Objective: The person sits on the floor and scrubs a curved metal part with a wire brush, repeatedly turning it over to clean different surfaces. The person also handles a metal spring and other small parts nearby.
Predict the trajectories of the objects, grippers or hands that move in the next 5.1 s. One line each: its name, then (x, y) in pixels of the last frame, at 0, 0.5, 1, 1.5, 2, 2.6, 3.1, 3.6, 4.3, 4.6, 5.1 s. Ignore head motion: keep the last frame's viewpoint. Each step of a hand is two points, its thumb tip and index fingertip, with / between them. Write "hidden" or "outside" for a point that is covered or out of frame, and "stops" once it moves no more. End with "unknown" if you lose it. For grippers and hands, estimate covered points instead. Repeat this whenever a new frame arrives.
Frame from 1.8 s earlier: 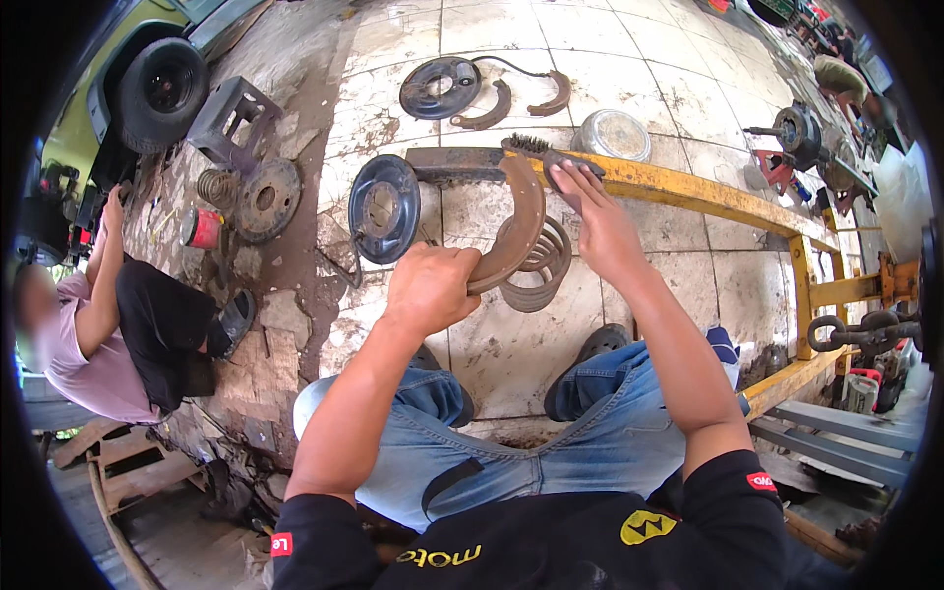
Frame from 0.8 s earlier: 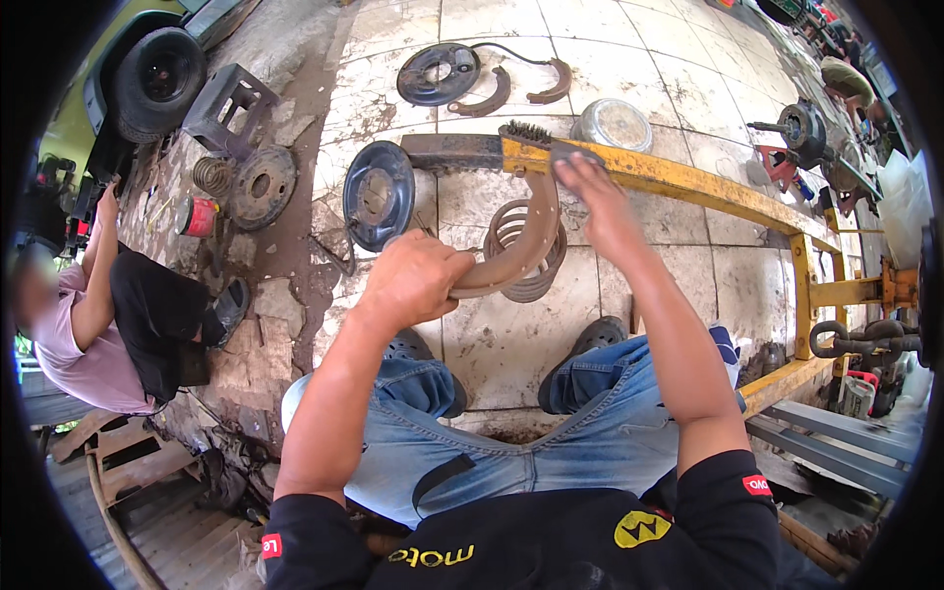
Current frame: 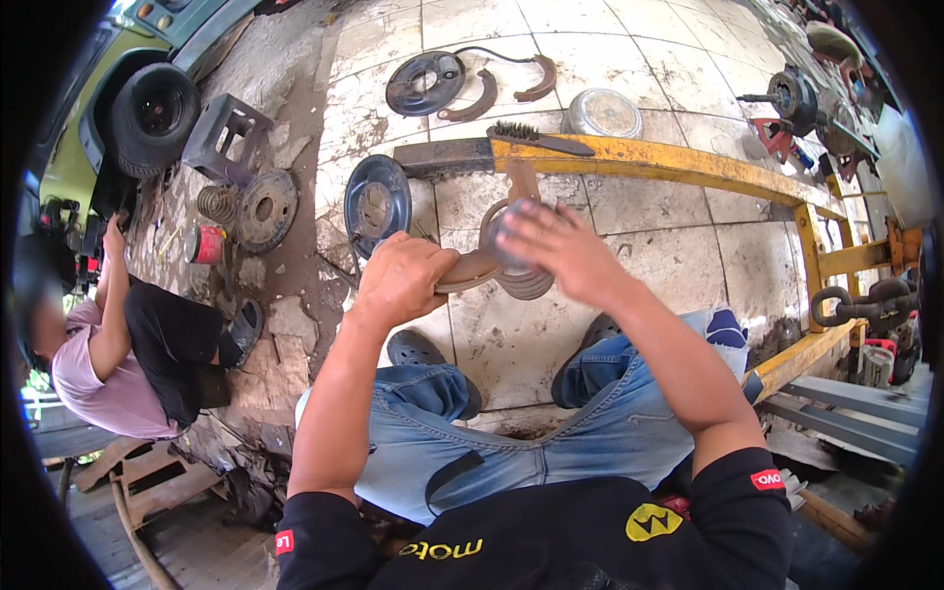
rusty curved brake shoe: (487, 258) (514, 209) (511, 199) (515, 234) (523, 235) (500, 246) (496, 245) (481, 250) (515, 234) (512, 193) (490, 240)
gray piece of sandpaper: (504, 237) (492, 259) (502, 244) (551, 167) (567, 136) (511, 200) (507, 204) (495, 221) (529, 166) (498, 240) (510, 203)
right hand: (563, 234)/(505, 214) (547, 255)/(489, 241) (549, 243)/(493, 221) (579, 202)/(533, 163) (593, 190)/(557, 139) (556, 231)/(508, 204) (550, 233)/(503, 204) (547, 241)/(497, 219) (573, 203)/(522, 173) (547, 251)/(495, 231) (553, 227)/(510, 202)

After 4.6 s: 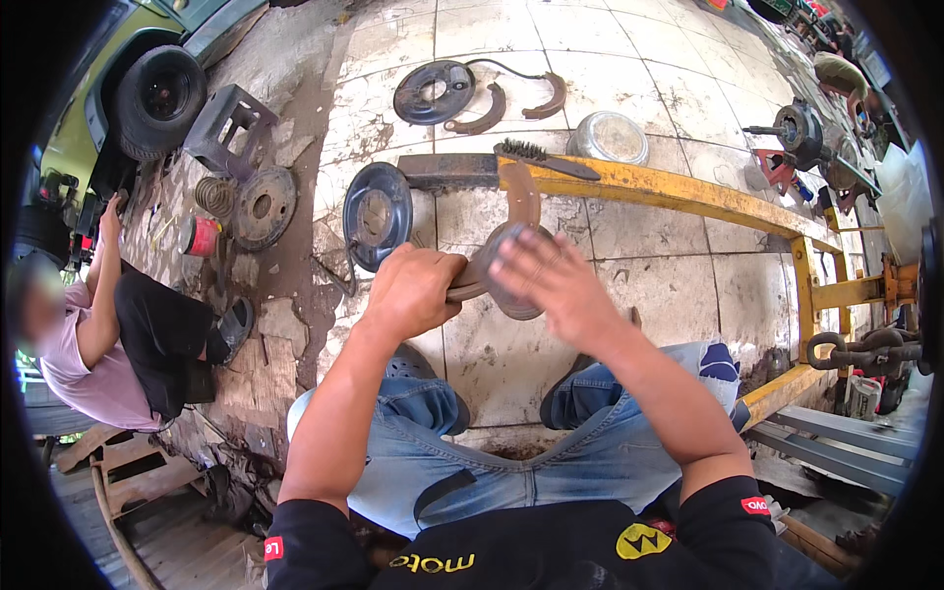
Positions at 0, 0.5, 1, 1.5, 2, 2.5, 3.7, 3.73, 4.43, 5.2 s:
rusty curved brake shoe: (522, 215) (496, 261) (518, 248) (512, 266) (525, 260) (516, 263) (448, 240) (451, 245) (468, 252) (486, 245)
gray piece of sandpaper: (504, 263) (519, 225) (551, 192) (522, 210) (581, 174) (532, 197) (516, 196) (512, 197) (505, 217) (579, 182)
left hand: (453, 300)/(457, 275) (449, 305)/(454, 278) (447, 305)/(449, 284) (446, 306)/(460, 280) (444, 308)/(458, 281) (444, 305)/(459, 274) (437, 308)/(459, 292) (441, 308)/(463, 293) (463, 289)/(485, 283) (458, 273)/(486, 287)
right hand: (552, 277)/(503, 254) (560, 253)/(519, 224) (572, 235)/(537, 197) (577, 237)/(528, 209) (596, 224)/(569, 178) (589, 224)/(549, 178) (547, 229)/(522, 192) (543, 233)/(513, 198) (528, 249)/(491, 219) (601, 225)/(580, 180)

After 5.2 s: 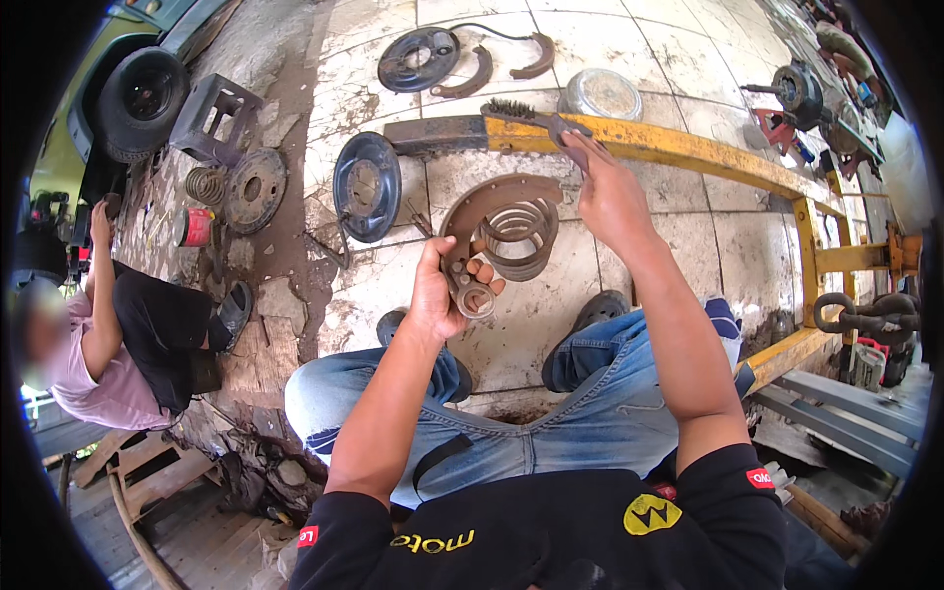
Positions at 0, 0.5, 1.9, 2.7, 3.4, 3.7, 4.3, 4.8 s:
rusty curved brake shoe: (474, 206) (471, 211) (468, 219) stops
gray piece of sandpaper: (566, 137) (556, 153) (511, 200) (518, 200) (504, 204) (497, 207) (522, 191) (530, 177)
right hand: (592, 180)/(567, 135) (589, 190)/(559, 148) (524, 229)/(514, 207) (545, 215)/(529, 208) (530, 211)/(511, 202) (525, 215)/(510, 206) (542, 224)/(531, 209) (538, 218)/(516, 193)

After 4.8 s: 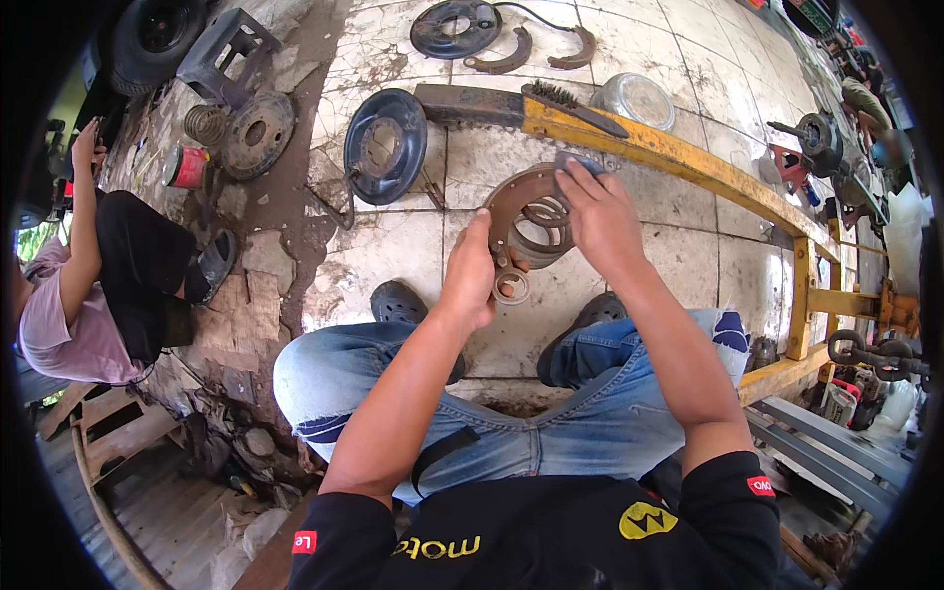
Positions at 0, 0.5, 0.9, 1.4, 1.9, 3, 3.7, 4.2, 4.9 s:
rusty curved brake shoe: (507, 199) (503, 194) (507, 195) (509, 199) (512, 192) (513, 190) (515, 189) (512, 192) (530, 174)
gray piece of sandpaper: (575, 164) (546, 196) (555, 193) (554, 189) (575, 193) (556, 195) (555, 188) (545, 203) (580, 177)
right hand: (576, 206)/(559, 177) (540, 224)/(526, 195) (548, 224)/(539, 197) (555, 223)/(537, 190) (572, 217)/(564, 193) (579, 221)/(562, 199) (580, 209)/(570, 181) (568, 220)/(554, 199) (592, 208)/(575, 170)

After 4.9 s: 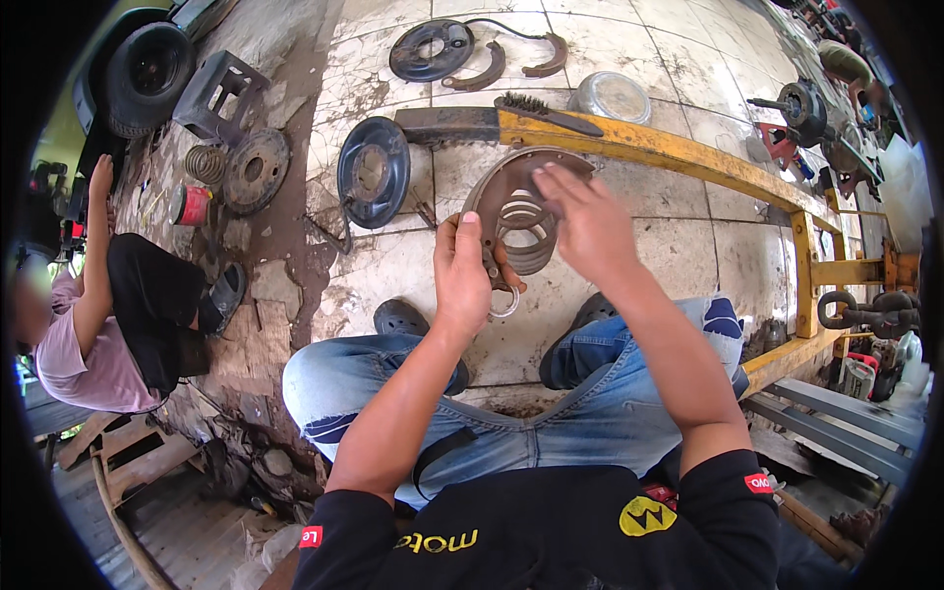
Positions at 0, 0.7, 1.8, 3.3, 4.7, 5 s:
rusty curved brake shoe: (496, 183) (469, 155) (486, 173) (467, 173) (464, 173) (472, 175)
gray piece of sandpaper: (546, 180) (548, 157) (533, 178) (582, 163) (534, 150) (558, 165)
left hand: (467, 213)/(487, 223) (434, 204)/(457, 208) (456, 217)/(472, 218) (437, 217)/(460, 219) stops
right hand: (562, 208)/(540, 174) (571, 195)/(552, 158) (550, 217)/(523, 185) (590, 190)/(570, 152) (548, 193)/(531, 164) (572, 206)/(550, 182)

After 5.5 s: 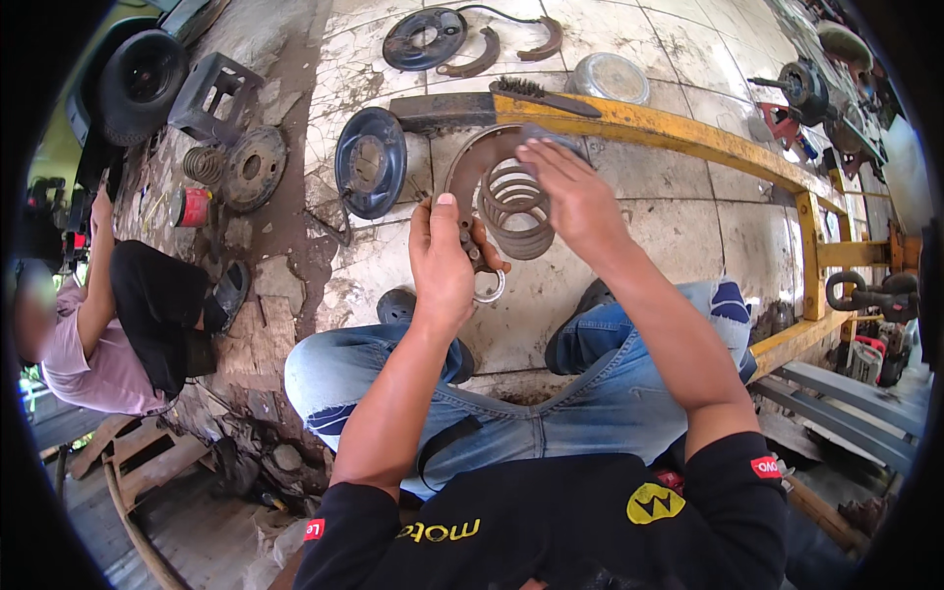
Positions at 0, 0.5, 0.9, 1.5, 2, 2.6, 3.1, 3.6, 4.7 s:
rusty curved brake shoe: (470, 164) (481, 171) (489, 193) (486, 188) (494, 184) (484, 180) (488, 186) stops
gray piece of sandpaper: (537, 140) (525, 151) (548, 181) (510, 194) (543, 161) (557, 151) (550, 176) (548, 174) (537, 180)
left hand: (442, 199)/(465, 205) (446, 206)/(471, 215) (463, 216)/(486, 226) (457, 212)/(477, 225) (465, 207)/(482, 219) (448, 210)/(474, 218) (457, 214)/(481, 220) (459, 211)/(480, 218) (467, 206)/(485, 217)
right hand: (560, 182)/(522, 150) (550, 188)/(528, 154) (514, 215)/(515, 185) (513, 225)/(508, 204) (530, 195)/(531, 178) (562, 180)/(561, 168) (534, 210)/(530, 189) (534, 205)/(535, 178) (530, 211)/(520, 189)

